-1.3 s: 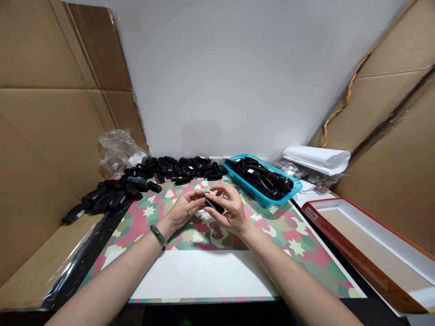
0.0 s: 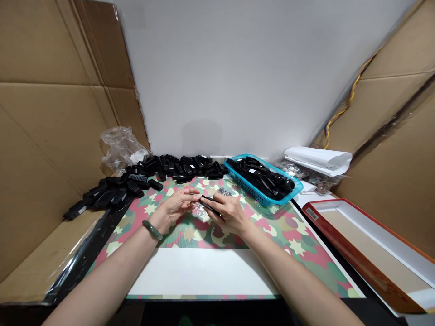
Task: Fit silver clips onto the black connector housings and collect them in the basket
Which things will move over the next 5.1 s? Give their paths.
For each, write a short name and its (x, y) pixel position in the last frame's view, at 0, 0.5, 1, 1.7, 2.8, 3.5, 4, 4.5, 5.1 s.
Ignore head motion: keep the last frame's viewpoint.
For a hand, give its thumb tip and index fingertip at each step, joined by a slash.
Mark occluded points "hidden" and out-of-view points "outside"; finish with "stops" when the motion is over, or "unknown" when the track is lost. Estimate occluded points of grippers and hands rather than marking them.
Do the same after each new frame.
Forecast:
black connector housing: (211, 206) (213, 198) (211, 196) (208, 194) hidden hidden hidden hidden hidden
black connector housing: hidden hidden hidden hidden hidden (197, 171) (201, 181) (205, 186) (209, 187)
left hand: (202, 197)/(199, 191) (206, 192)/(208, 189) (203, 189)/(205, 188) (200, 186)/(203, 185) (197, 185)/(198, 184) (202, 174)/(204, 169) (198, 177)/(198, 175) (198, 182)/(197, 181) (203, 187)/(201, 181)
right hand: (207, 206)/(199, 201) (214, 190)/(207, 197) (217, 186)/(208, 199) (214, 192)/(212, 199) (229, 202)/(227, 204) (230, 203)/(224, 207) (228, 203)/(221, 205) (225, 203)/(219, 205) (220, 192)/(219, 192)

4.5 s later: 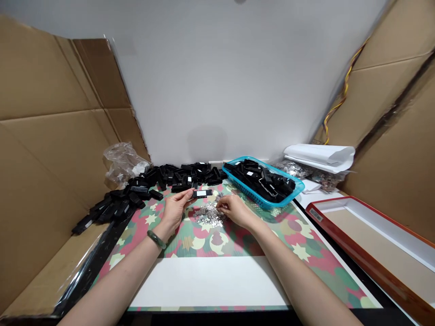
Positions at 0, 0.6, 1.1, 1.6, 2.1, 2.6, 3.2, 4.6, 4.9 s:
black connector housing: (201, 194) (205, 195) (207, 200) (207, 204) (204, 207) (205, 205) (208, 203) stops
small silver clip: (217, 206) (213, 199) (211, 200) hidden hidden hidden hidden hidden hidden
left hand: (193, 191)/(193, 189) (198, 194)/(197, 188) (208, 203)/(207, 198) (208, 210)/(204, 202) (210, 210)/(205, 206) (210, 210)/(204, 205) (210, 209)/(203, 203) (207, 204)/(208, 198) (208, 208)/(210, 202)
right hand: (223, 209)/(217, 211) (215, 199)/(215, 199) (214, 200)/(214, 198) (211, 200)/(216, 197) (205, 205)/(211, 204) (206, 205)/(210, 206) (211, 197)/(211, 196) (211, 196)/(209, 208) (213, 198)/(210, 196)

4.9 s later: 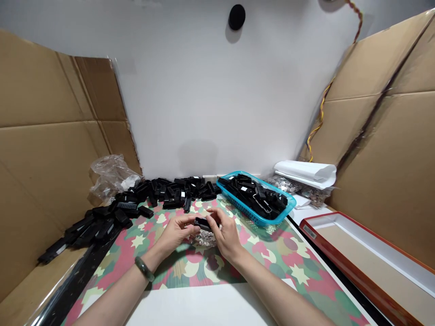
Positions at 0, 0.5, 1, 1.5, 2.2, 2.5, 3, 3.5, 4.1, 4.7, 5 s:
black connector housing: (203, 224) (198, 225) (197, 223) (200, 223) (202, 224) (203, 224) (194, 238) (184, 220) (188, 223) (195, 226) (198, 232)
left hand: (202, 227)/(204, 219) (200, 226)/(204, 218) (199, 226)/(203, 221) (198, 224)/(200, 217) (193, 223)/(195, 212) (195, 223)/(193, 213) (198, 231)/(204, 225) (186, 215)/(189, 207) (190, 220)/(191, 210) (189, 225)/(190, 214) (193, 228)/(196, 218)
right hand: (208, 216)/(205, 214) (201, 233)/(194, 230) (201, 234)/(192, 231) (199, 232)/(197, 220) (201, 227)/(197, 217) (203, 226)/(197, 218) (196, 235)/(190, 218) (203, 230)/(202, 233) (201, 234)/(203, 239) (209, 225)/(208, 227) (203, 222)/(206, 223)

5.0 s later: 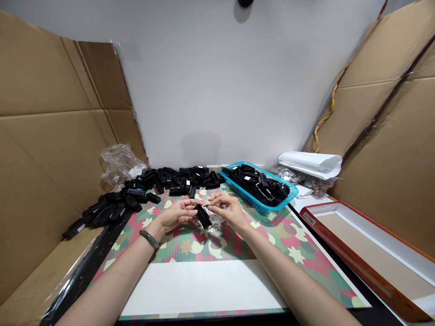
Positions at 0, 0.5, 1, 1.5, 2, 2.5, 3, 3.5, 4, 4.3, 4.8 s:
black connector housing: (203, 216) (203, 223) (204, 217) (202, 213) (205, 217) (206, 217) (206, 216) (203, 212) (201, 209) (202, 209) (210, 205)
left hand: (199, 212)/(202, 204) (200, 217)/(205, 211) (204, 220)/(207, 209) (199, 217)/(201, 205) (199, 217)/(202, 205) (199, 215)/(202, 205) (200, 214)/(202, 204) (196, 208)/(200, 203) (195, 210)/(195, 203) (195, 212)/(194, 205) (200, 198)/(204, 198)
right hand: (208, 206)/(211, 208) (208, 209)/(207, 213) (206, 212)/(199, 211) (205, 223)/(202, 224) (206, 223)/(196, 213) (206, 220)/(199, 217) (205, 217)/(198, 210) (203, 216)/(195, 210) (205, 217)/(192, 210) (205, 217)/(192, 212) (211, 202)/(210, 196)

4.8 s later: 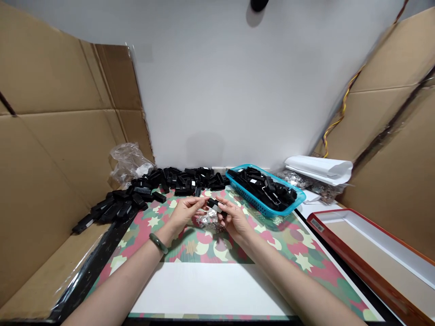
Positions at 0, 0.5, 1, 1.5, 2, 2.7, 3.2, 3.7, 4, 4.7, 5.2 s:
black connector housing: (216, 206) (215, 210) (215, 206) (271, 182) hidden hidden hidden hidden hidden hidden hidden
black connector housing: (193, 185) (193, 185) (193, 185) (193, 185) (193, 185) (197, 193) (201, 196) (204, 202) (210, 204) (215, 206) (212, 208)
left hand: (207, 199)/(210, 199) (209, 202)/(208, 205) (207, 200)/(207, 203) (195, 194)/(196, 189) (193, 187)/(194, 184) (193, 198)/(191, 184) (195, 200)/(197, 188) (199, 200)/(200, 196) (205, 210)/(207, 200) (206, 213)/(214, 205) (211, 214)/(215, 206)
right hand: (218, 204)/(216, 198) (215, 206)/(214, 202) (220, 200)/(219, 199) (269, 183)/(266, 179) (233, 201)/(231, 205) (222, 215)/(220, 220) (224, 216)/(220, 222) (217, 209)/(218, 210) (217, 209)/(217, 209) (211, 213)/(210, 214) (212, 210)/(212, 213)

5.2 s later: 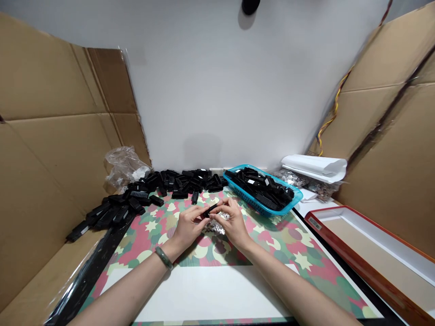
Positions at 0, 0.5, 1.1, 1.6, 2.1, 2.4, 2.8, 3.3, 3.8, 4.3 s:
black connector housing: (210, 210) (209, 213) (211, 211) (213, 211) (216, 214) (215, 215) (216, 216) (213, 218) (210, 218) (215, 219)
right hand: (210, 212)/(210, 215) (210, 211)/(210, 212) (209, 213)/(209, 214) (210, 212)/(211, 216) (211, 218)/(210, 212) (209, 218)/(209, 213) (211, 217)/(212, 207) (212, 224)/(207, 226) (214, 223)/(202, 223) (210, 221)/(207, 213)

